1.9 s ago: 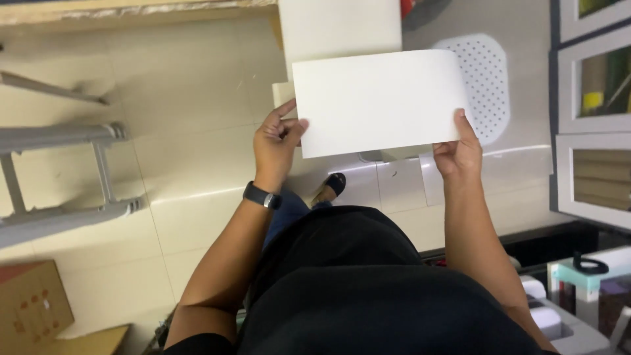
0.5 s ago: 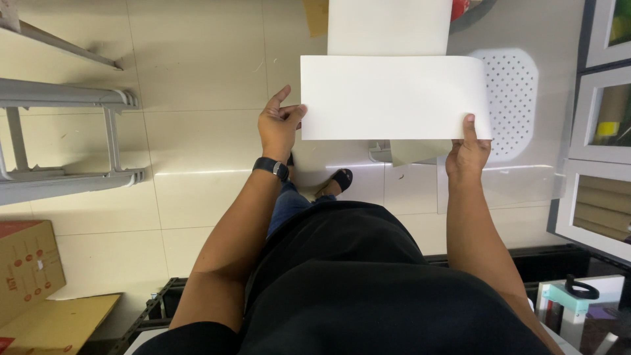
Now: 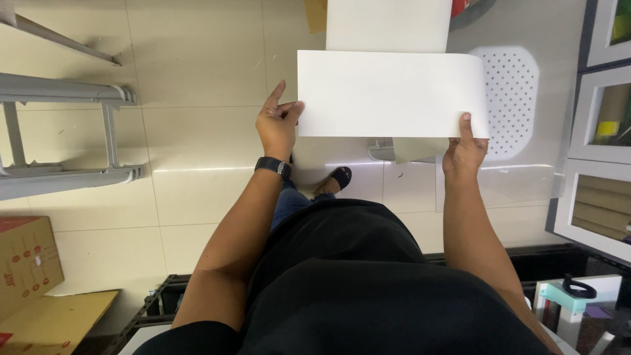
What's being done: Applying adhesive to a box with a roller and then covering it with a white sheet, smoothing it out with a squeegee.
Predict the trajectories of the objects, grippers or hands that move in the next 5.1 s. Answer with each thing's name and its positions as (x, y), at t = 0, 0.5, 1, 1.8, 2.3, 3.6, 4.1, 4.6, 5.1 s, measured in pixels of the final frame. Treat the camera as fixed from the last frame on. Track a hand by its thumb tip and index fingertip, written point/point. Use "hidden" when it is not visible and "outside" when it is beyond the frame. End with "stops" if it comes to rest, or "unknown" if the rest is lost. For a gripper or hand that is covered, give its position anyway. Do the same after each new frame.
left hand: (298, 107)/(282, 86) (300, 105)/(273, 85) (300, 105)/(274, 85) (300, 105)/(276, 89) (297, 104)/(275, 87) (312, 127)/(284, 108) stops
right hand: (465, 117)/(476, 115) (466, 117)/(474, 118) (466, 116)/(474, 118) (466, 113)/(468, 115) (465, 114)/(467, 116) (452, 125)/(449, 136) (450, 128)/(447, 137) stops

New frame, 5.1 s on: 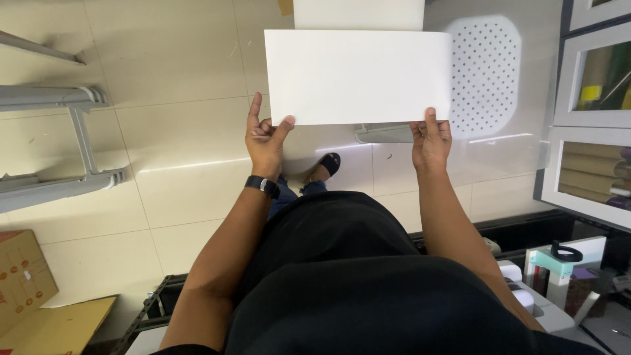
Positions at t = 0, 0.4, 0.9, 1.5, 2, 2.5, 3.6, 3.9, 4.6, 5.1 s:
red squeegee: hidden hidden hidden hidden hidden hidden hidden hidden (427, 81) (398, 64)
left hand: (290, 120)/(256, 98) (288, 121)/(253, 100) (289, 121)/(252, 95) (323, 118)/(323, 89) (375, 122)/(389, 78) (375, 118)/(392, 77) (296, 100)/(256, 66) (312, 88)/(261, 58) (296, 72)/(291, 71) (268, 72)/(288, 77)
right hand: (432, 111)/(431, 114) (432, 111)/(429, 113) (430, 113)/(427, 119) (430, 111)/(428, 121) (430, 112)/(431, 126) (432, 114)/(432, 125) outside outside (417, 86)/(437, 70) (385, 78)/(397, 60)

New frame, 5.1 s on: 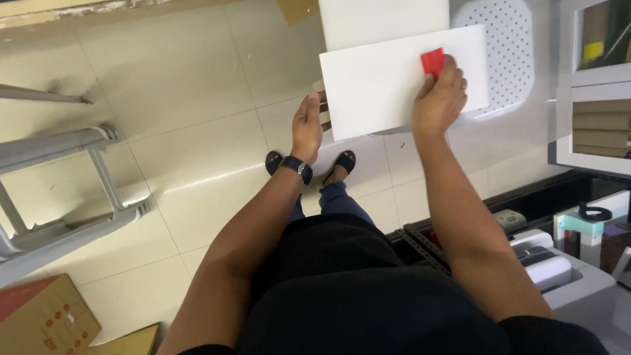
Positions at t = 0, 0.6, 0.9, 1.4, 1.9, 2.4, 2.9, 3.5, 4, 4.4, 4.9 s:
red squeegee: (434, 66) (339, 79) (332, 67) (332, 85) (344, 135) (341, 113) (425, 64) (338, 110) (334, 100) (337, 111) (335, 118)
left hand: (312, 96)/(326, 96) (309, 94)/(329, 94) (309, 94)/(330, 94) (307, 93)/(328, 94) (308, 94)/(330, 95) (308, 95)/(328, 94) (332, 103)/(331, 94) stops
right hand: (421, 80)/(432, 62) (349, 82)/(341, 74) (336, 77)/(333, 68) (338, 94)/(335, 87) (365, 124)/(345, 127) (354, 105)/(342, 103) (426, 76)/(428, 58) (345, 107)/(343, 103) (343, 105)/(339, 101) (344, 114)/(340, 109) (344, 120)/(342, 116)

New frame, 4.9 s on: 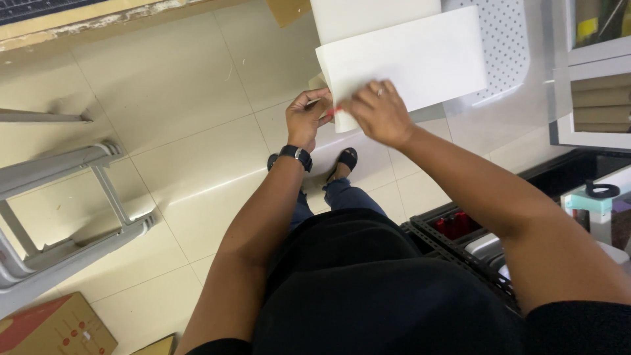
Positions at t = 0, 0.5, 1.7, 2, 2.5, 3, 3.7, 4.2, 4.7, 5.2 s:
red squeegee: (336, 111) (336, 114) (356, 76) (393, 48) (348, 65) (372, 69) (393, 91) (353, 112) (376, 103) (444, 80)
left hand: (335, 97)/(330, 90) (333, 98)/(331, 91) (324, 92)/(324, 93) (338, 92)/(326, 90) (339, 92)/(326, 92) (322, 83)/(323, 92) (338, 90)/(320, 90) (337, 86)/(320, 87) (334, 82)/(324, 90) (346, 89)/(325, 89)
right hand: (345, 113)/(342, 109) (344, 110)/(342, 104) (373, 77)/(369, 61) (402, 64)/(404, 42) (362, 83)/(363, 55) (383, 81)/(384, 59) (400, 110)/(406, 92) (365, 119)/(367, 106) (388, 116)/(383, 97) (437, 97)/(441, 84)

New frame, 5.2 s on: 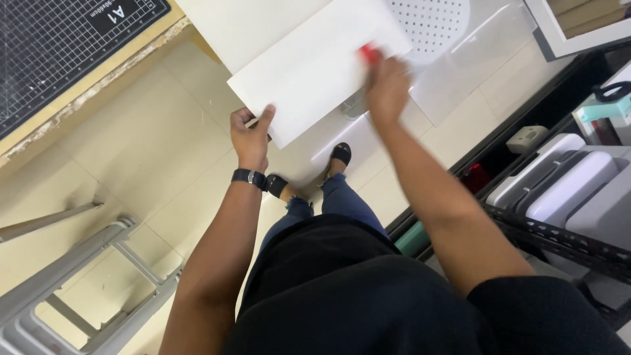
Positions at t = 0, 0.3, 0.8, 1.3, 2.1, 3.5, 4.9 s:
white sheet: (320, 67) (325, 63) (325, 62) (297, 86) (292, 83) (296, 87) (317, 66)
red squeegee: (371, 55) (288, 123) (410, 89) (368, 112) (406, 98) (331, 22) (336, 25)
left hand: (271, 105)/(256, 111) (269, 103)/(256, 109) (274, 103)/(250, 80) (302, 122)/(314, 94) (372, 59)/(377, 21) (336, 108)/(326, 68) (351, 93)/(342, 62)
right hand: (372, 74)/(370, 60) (304, 128)/(299, 114) (407, 93)/(420, 73) (366, 121)/(378, 75) (406, 104)/(396, 87) (335, 23)/(329, 16) (339, 21)/(318, 16)

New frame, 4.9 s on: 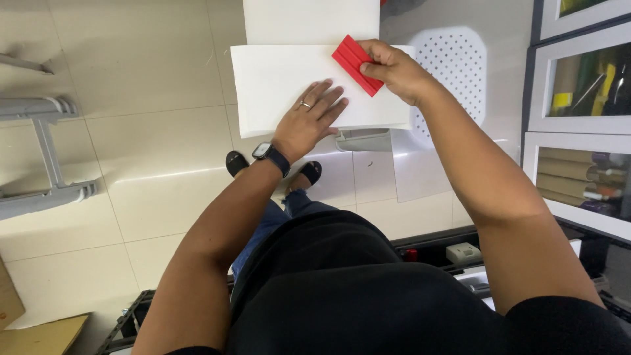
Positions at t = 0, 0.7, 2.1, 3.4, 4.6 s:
white sheet: (323, 89) (296, 90) (322, 91) stops
red squeegee: (358, 66) (300, 61) (268, 87) (265, 60) (339, 69)
left hand: (339, 130)/(346, 99) (297, 132)/(297, 109) (296, 129)/(292, 111) (297, 129)/(293, 109) (278, 133)/(252, 93)
right hand: (363, 65)/(348, 48) (312, 65)/(302, 56) (281, 81)/(267, 76) (278, 65)/(268, 52) (345, 89)/(352, 64)

